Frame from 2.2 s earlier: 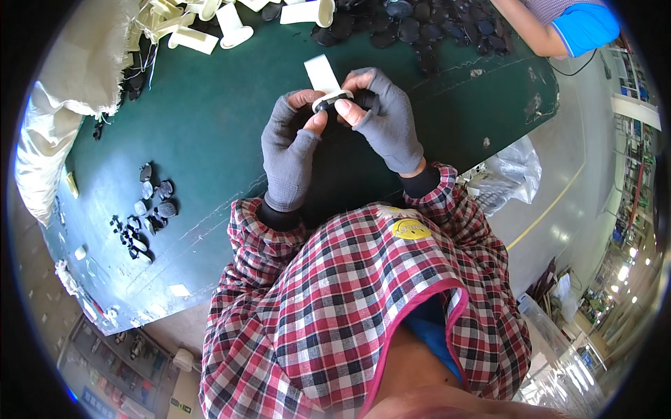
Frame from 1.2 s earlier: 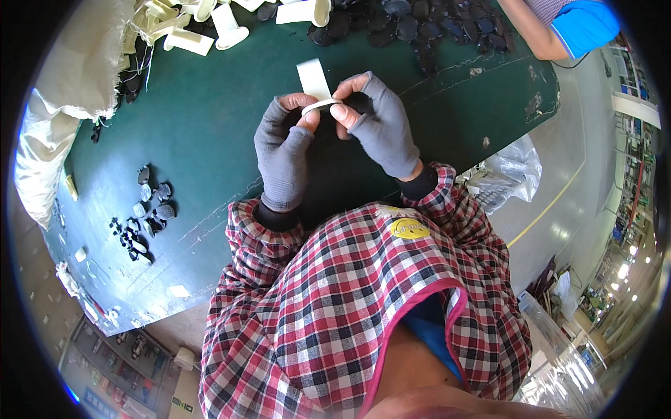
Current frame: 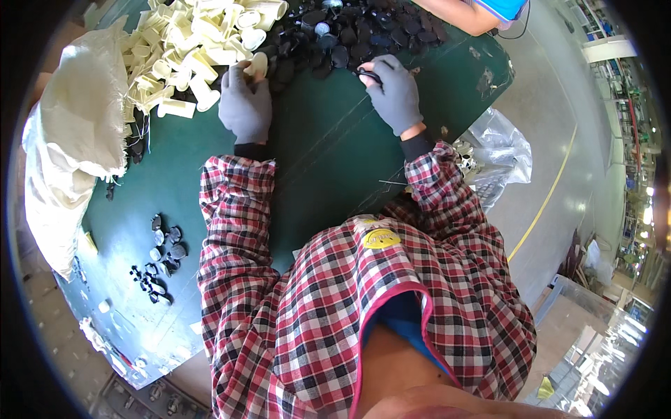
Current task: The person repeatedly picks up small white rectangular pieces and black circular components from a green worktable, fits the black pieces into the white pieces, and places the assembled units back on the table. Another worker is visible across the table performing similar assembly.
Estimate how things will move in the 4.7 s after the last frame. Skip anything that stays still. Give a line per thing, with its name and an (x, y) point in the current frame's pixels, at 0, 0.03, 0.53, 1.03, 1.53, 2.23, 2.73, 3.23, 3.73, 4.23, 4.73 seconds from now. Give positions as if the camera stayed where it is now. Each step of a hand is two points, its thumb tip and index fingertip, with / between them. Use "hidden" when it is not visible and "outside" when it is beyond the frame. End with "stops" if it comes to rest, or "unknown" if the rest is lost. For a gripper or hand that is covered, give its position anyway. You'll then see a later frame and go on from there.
white plastic tube with oval flange: (253, 67) (252, 69) (295, 137) (296, 134) (295, 135) (293, 130) (292, 129) (296, 131) (288, 127) (293, 130) (299, 131)
black oval cap: (369, 74) (372, 74) (336, 133) (311, 146) (311, 149) (310, 146) (308, 148) (312, 148) (300, 142) hidden hidden
left hand: (261, 69)/(247, 63) (255, 74)/(244, 68) (294, 152)/(287, 138) (311, 154)/(304, 141) (305, 155)/(295, 144) (307, 154)/(302, 140) (308, 154)/(303, 139) (301, 154)/(297, 144) (285, 152)/(289, 138) (297, 151)/(296, 143) (298, 149)/(297, 141)
right hand: (361, 82)/(361, 64) (364, 82)/(364, 64) (339, 138)/(335, 122) (320, 147)/(318, 133) (317, 147)/(316, 136) (320, 143)/(320, 135) (316, 139)/(316, 130) (312, 146)/(303, 132) (308, 149)/(313, 133) (310, 145)/(313, 137) (320, 144)/(321, 138)

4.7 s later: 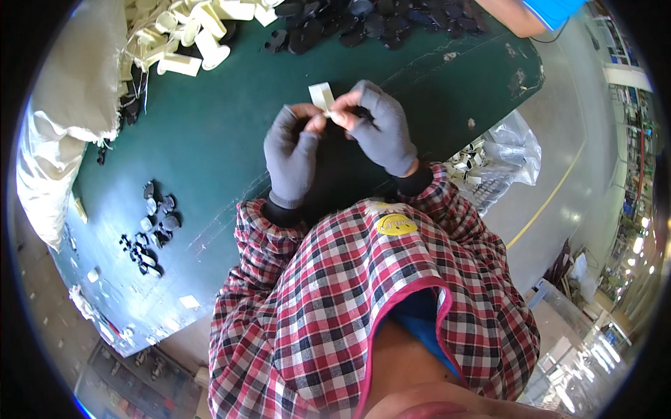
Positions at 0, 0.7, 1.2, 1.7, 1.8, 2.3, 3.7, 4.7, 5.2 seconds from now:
white plastic tube with oval flange: (212, 50) (264, 59) (299, 82) (321, 91) (322, 89) (317, 89) (315, 87) (318, 88) (469, 135)
black oval cap: hidden hidden (343, 99) (331, 99) (329, 99) (328, 101) (320, 105) hidden hidden
left hand: (318, 120)/(317, 111) (271, 75)/(264, 51) (297, 99)/(293, 88) (325, 107)/(318, 96) (324, 107)/(318, 96) (320, 106)/(315, 98) (305, 109)/(307, 95) (309, 105)/(309, 98) (222, 108)/(206, 94)
right hand: (342, 118)/(344, 111) (377, 41)/(377, 29) (356, 91)/(348, 80) (345, 101)/(344, 89) (342, 102)/(341, 90) (339, 102)/(345, 97) (326, 113)/(334, 92) (326, 99)/(328, 97) (480, 147)/(479, 135)

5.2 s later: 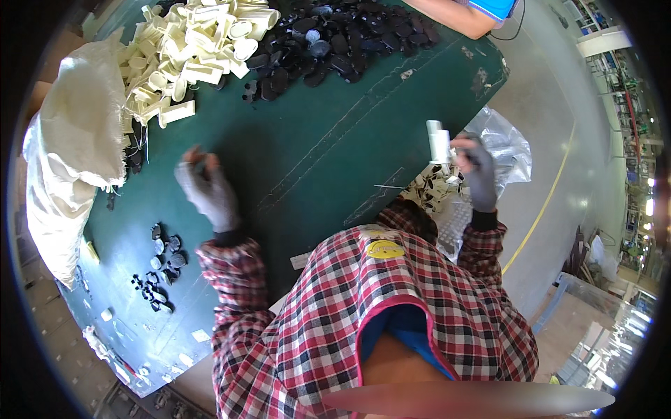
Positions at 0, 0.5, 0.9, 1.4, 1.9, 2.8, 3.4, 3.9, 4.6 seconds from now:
white plastic tube with oval flange: (176, 112) (220, 112) (237, 113) (248, 122) (302, 138) (298, 136) (302, 133) stops
black oval cap: hidden (375, 57) (377, 91) (388, 81) stops
black oval cap: hidden hidden hidden (390, 44) (356, 119) (355, 123) (313, 147) stops
left hand: (213, 155)/(198, 144) (227, 134)/(209, 113) (233, 143)/(233, 116) (252, 140)/(245, 119) (304, 152)/(298, 140) (298, 153)/(291, 141) (311, 149)/(303, 141) (301, 153)/(296, 141) (309, 151)/(307, 135)
right hand: (452, 153)/(450, 142) (373, 62)/(370, 51) (376, 87)/(374, 81) (387, 52)/(388, 34) (354, 126)/(347, 101) (358, 130)/(352, 121) (322, 151)/(323, 137) (316, 150)/(322, 139) (324, 146)/(329, 137)

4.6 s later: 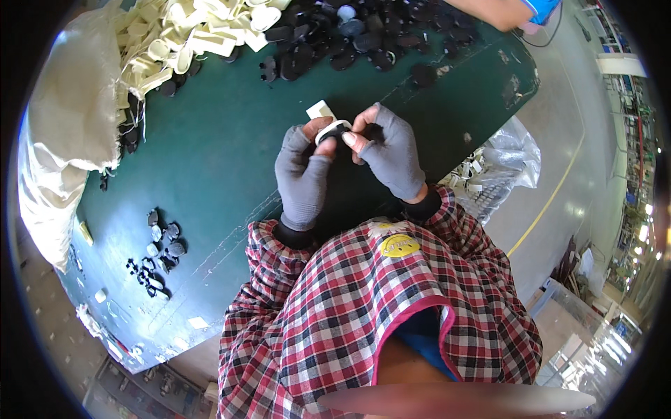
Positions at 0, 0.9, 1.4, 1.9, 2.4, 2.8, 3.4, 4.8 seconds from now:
white plastic tube with oval flange: (326, 119) (328, 129) (331, 116) (327, 114) (333, 129) (355, 132) hidden hidden
white plastic tube with oval flange: hidden hidden hidden (157, 78) (157, 78) (157, 78) (157, 78) (289, 125)
left hand: (331, 142)/(330, 123) (328, 148)/(317, 132) (308, 143)/(307, 126) (320, 147)/(321, 133) (328, 147)/(325, 139) (338, 152)/(333, 139) (198, 97)/(189, 81) (287, 136)/(281, 125)
right hand: (348, 137)/(355, 128) (344, 142)/(343, 133) (338, 152)/(331, 127) (340, 145)/(348, 128) (340, 146)/(344, 136) (375, 151)/(375, 142) (411, 45)/(408, 31) (341, 107)/(335, 96)

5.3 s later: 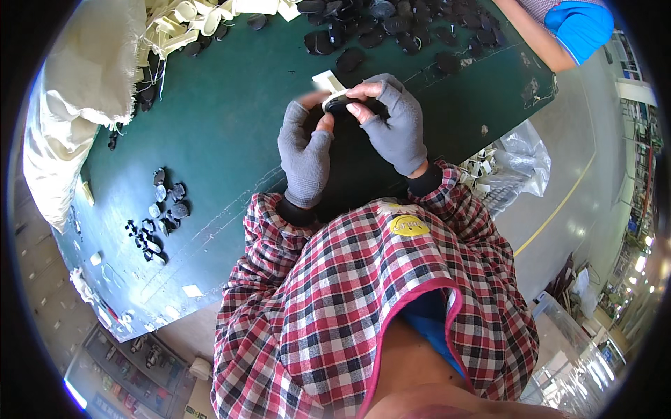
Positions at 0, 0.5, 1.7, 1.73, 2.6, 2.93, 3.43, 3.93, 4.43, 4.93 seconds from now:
white plastic tube with oval flange: (331, 88) (332, 91) (330, 84) (329, 84) (333, 90) (343, 82) (333, 83) (334, 79) (337, 85) (400, 104)
black oval cap: (340, 105) (340, 108) (339, 102) (339, 101) (344, 108) (345, 99) (335, 106) (337, 111) (376, 111) (412, 113)
left hand: (329, 117)/(324, 98) (335, 112)/(328, 102) (334, 112)/(332, 92) (335, 113)/(333, 92) (328, 114)/(326, 108) (323, 111)/(318, 87) (325, 116)/(324, 101) (328, 113)/(326, 103) (326, 102)/(327, 99) (366, 133)/(366, 106)
right hand: (350, 107)/(349, 96) (348, 109)/(349, 90) (351, 100)/(354, 94) (353, 100)/(357, 94) (342, 104)/(342, 88) (351, 101)/(358, 89) (341, 113)/(348, 98) (347, 115)/(353, 101) (345, 100)/(347, 95) (419, 116)/(414, 111)

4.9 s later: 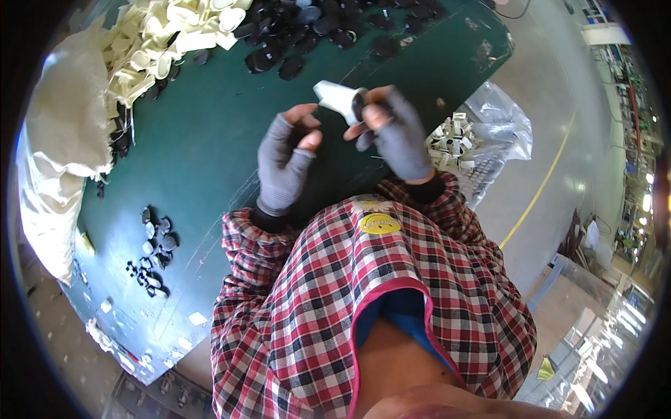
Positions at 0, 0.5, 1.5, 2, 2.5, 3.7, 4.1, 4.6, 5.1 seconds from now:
white plastic tube with oval flange: (338, 100) (326, 110) hidden hidden hidden hidden hidden hidden hidden
black oval cap: (360, 106) (320, 135) hidden hidden hidden hidden hidden hidden hidden
white plastic tube with oval flange: hidden hidden hidden hidden (264, 67) (243, 111) (242, 107) (246, 114) (254, 108)
left hand: (317, 135)/(313, 109) (312, 140)/(308, 116) (252, 121)/(250, 109) (199, 54)/(190, 27) (234, 96)/(233, 61) (248, 131)/(240, 123) (247, 125)/(241, 117) (244, 123)/(239, 117) (260, 130)/(253, 114)
right hand: (367, 106)/(362, 104) (332, 143)/(333, 125) (471, 126)/(474, 115) (298, 65)/(282, 50) (281, 17)/(281, 4) (308, 88)/(308, 78) (278, 27)/(268, 23) (266, 44)/(260, 35) (278, 113)/(265, 98)

